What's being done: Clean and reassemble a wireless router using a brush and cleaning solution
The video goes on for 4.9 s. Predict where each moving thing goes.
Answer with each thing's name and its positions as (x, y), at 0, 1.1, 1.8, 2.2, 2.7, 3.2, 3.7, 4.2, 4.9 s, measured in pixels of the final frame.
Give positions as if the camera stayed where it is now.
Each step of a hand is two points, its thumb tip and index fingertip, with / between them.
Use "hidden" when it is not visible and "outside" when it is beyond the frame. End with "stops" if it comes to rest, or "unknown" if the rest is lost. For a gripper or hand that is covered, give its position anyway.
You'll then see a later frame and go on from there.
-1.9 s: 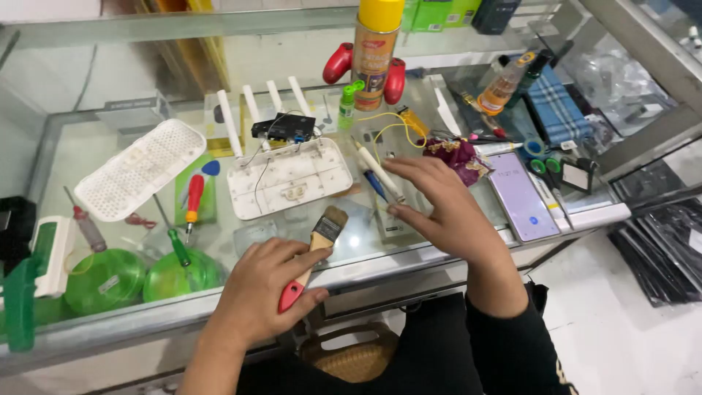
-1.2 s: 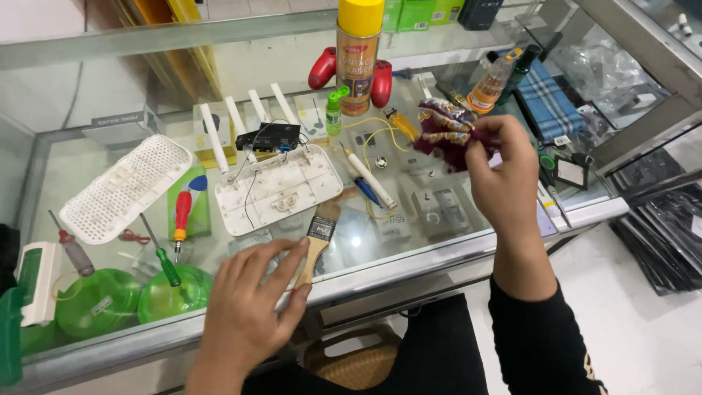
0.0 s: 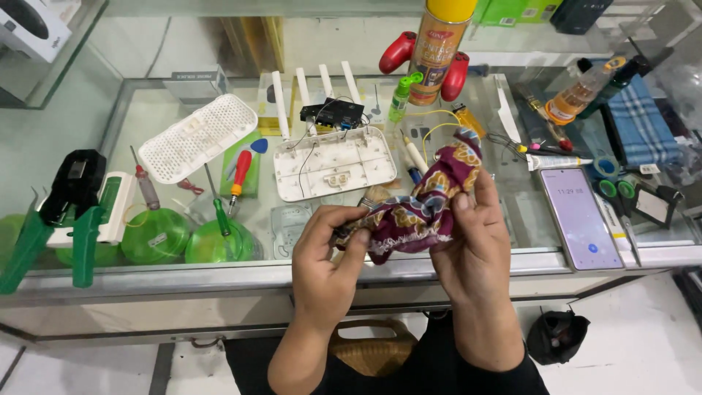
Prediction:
maroon patterned cloth: (417, 214) (373, 233) (368, 261) (310, 232) (310, 86) (307, 102) (309, 102) (336, 102) (409, 63)
white router base with antennas and wired circuit board: (333, 163) (333, 163) (333, 163) (333, 163) (333, 163) (339, 157) (365, 104) (397, 118) (411, 128)
left hand: (362, 230)/(363, 215) (369, 204)/(385, 186) (374, 271)/(348, 212) (299, 221)/(305, 189) (313, 87)/(301, 57) (318, 134)/(315, 129) (325, 105)/(317, 105) (356, 125)/(347, 122) (408, 86)/(418, 48)
right hand: (459, 200)/(471, 163) (382, 232)/(370, 197) (383, 250)/(388, 224) (363, 269)/(343, 241) (387, 136)/(390, 129) (392, 163)/(401, 168) (422, 82)/(396, 79) (465, 51)/(400, 46) (479, 62)/(411, 47)

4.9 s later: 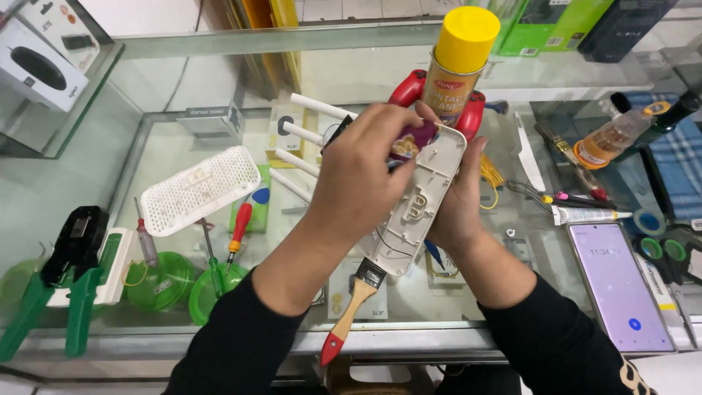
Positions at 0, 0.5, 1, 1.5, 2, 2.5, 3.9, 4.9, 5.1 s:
maroon patterned cloth: (410, 143) (431, 151) (421, 144) (426, 163) (419, 152) (413, 151) (416, 152) (416, 142) (413, 139)
white router base with antennas and wired circuit board: (417, 200) (421, 194) (415, 196) (420, 191) (420, 190) (421, 191) (419, 197) (418, 192) (428, 189)
left hand: (413, 156)/(422, 123) (434, 149)/(441, 137) (435, 147)/(448, 145) (430, 170)/(452, 175) (421, 161)/(437, 161) (416, 159)/(429, 165) (435, 151)/(450, 152) (414, 142)/(423, 131) (414, 145)/(433, 132)
right hand: (495, 128)/(418, 109) (489, 141)/(426, 106) (487, 142)/(418, 109) (494, 139)/(427, 101) (491, 140)/(425, 103) (491, 142)/(422, 106) (487, 146)/(419, 111) (494, 133)/(405, 126) (504, 127)/(418, 116)

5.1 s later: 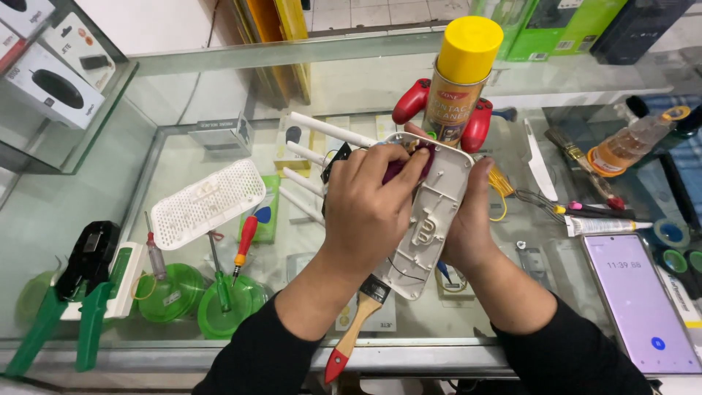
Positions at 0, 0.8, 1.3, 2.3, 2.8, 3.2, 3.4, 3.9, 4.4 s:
maroon patterned cloth: (407, 162) (395, 176) (387, 172) (389, 158) (376, 156) (393, 170) (347, 149) (388, 179) (371, 171)
white router base with antennas and wired circuit board: (422, 215) (424, 215) (420, 214) (411, 226) (414, 229) (415, 223) (402, 222) (407, 231) (403, 229)
left hand: (408, 168)/(426, 155) (405, 181)/(422, 174) (391, 167)/(399, 176) (385, 164)/(393, 161) (389, 171)/(396, 175) (399, 189)/(407, 188) (338, 158)/(354, 136) (389, 179)/(399, 163) (367, 170)/(375, 155)
right hand: (501, 148)/(412, 137) (507, 155)/(411, 147) (502, 155)/(405, 149) (484, 168)/(395, 145) (490, 162)/(402, 150) (487, 159)/(398, 153) (489, 155)/(393, 148) (487, 162)/(393, 154) (484, 159)/(389, 152)

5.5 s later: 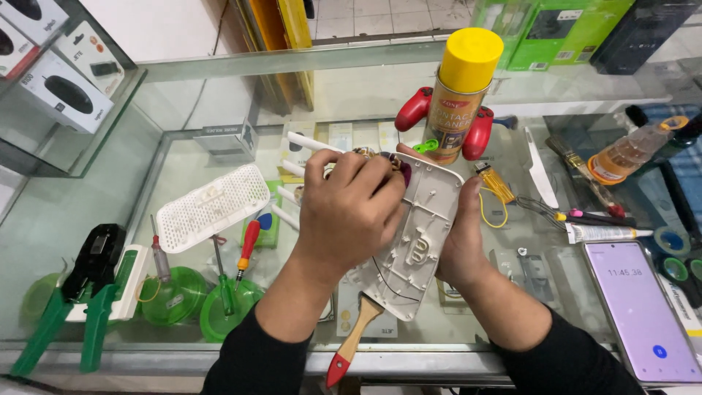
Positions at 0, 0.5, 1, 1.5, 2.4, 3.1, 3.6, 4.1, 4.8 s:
maroon patterned cloth: (393, 166) (408, 173) (380, 170) (399, 178) (342, 199) (406, 204) (391, 215) (398, 219) (381, 220)
left hand: (395, 186)/(398, 189) (410, 188)/(420, 176) (369, 175)/(383, 158) (416, 193)/(421, 198) (313, 159)/(321, 146) (404, 219)/(417, 203) (398, 234)/(413, 228) (398, 235)/(414, 223) (373, 243)/(384, 222)
right hand: (483, 178)/(397, 157) (492, 172)/(404, 149) (496, 167)/(408, 140) (491, 171)/(401, 145) (493, 162)/(396, 163) (499, 174)/(410, 149) (510, 168)/(412, 161) (506, 168)/(406, 170) (495, 177)/(414, 146)

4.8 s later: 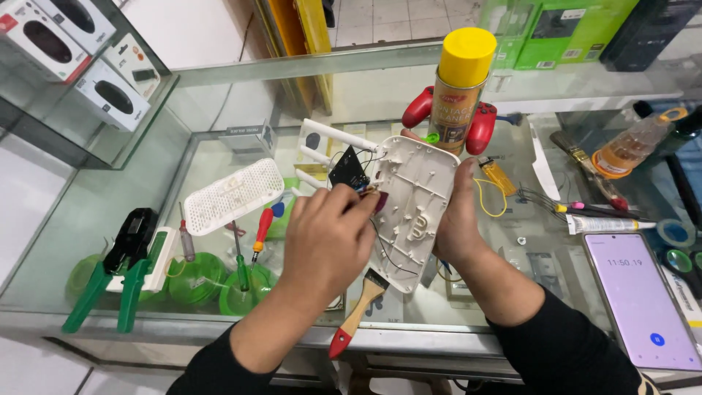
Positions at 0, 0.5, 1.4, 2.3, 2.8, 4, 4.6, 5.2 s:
maroon patterned cloth: (374, 199) (380, 197) (378, 213) (390, 211) (394, 217) (385, 221) (387, 224) (384, 236)
white router base with antennas and wired circuit board: (410, 213) (408, 215) (405, 213) (395, 218) (400, 212) (406, 209) stops
left hand: (366, 219)/(376, 200) (380, 200)/(387, 189) (369, 220)/(379, 209) (383, 222)/(394, 201) (384, 228)/(397, 209) (375, 231)/(389, 218) (378, 224)/(385, 212) (387, 249)/(393, 231)
right hand: (476, 157)/(405, 133) (472, 155)/(400, 139) (467, 161)/(393, 147) (476, 159)/(390, 160) (473, 164)/(388, 161) (479, 167)/(405, 144) (476, 166)/(401, 143) (481, 162)/(410, 147)

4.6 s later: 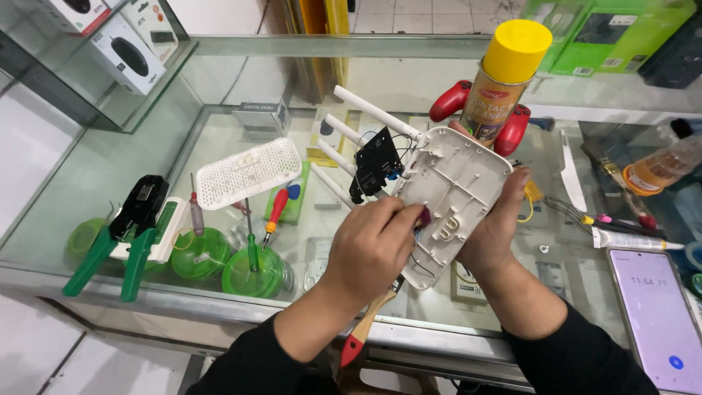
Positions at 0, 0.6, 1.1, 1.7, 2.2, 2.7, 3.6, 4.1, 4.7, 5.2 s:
maroon patterned cloth: (420, 218) (414, 231) (403, 240) (415, 215) (416, 230) (397, 232) (443, 258) (437, 259) (422, 256) (433, 262)
white router base with antennas and wired circuit board: (446, 204) (451, 204) (450, 207) (453, 205) (453, 211) (448, 213) (462, 188) (466, 185) stops
left hand: (411, 218)/(420, 206) (416, 245)/(424, 227) (395, 227)/(403, 216) (414, 218)/(420, 214) (411, 221)/(421, 208) (382, 211)/(393, 204) (436, 253)/(466, 237) (435, 237)/(445, 226) (419, 249)/(422, 223) (428, 244)/(444, 235)
right hand: (535, 167)/(450, 135) (541, 164)/(463, 139) (537, 160)/(459, 135) (539, 159)/(463, 131) (536, 165)/(458, 134) (535, 162)/(447, 140) (548, 162)/(478, 116) (552, 162)/(485, 116) (574, 165)/(494, 114) (564, 182)/(489, 115)

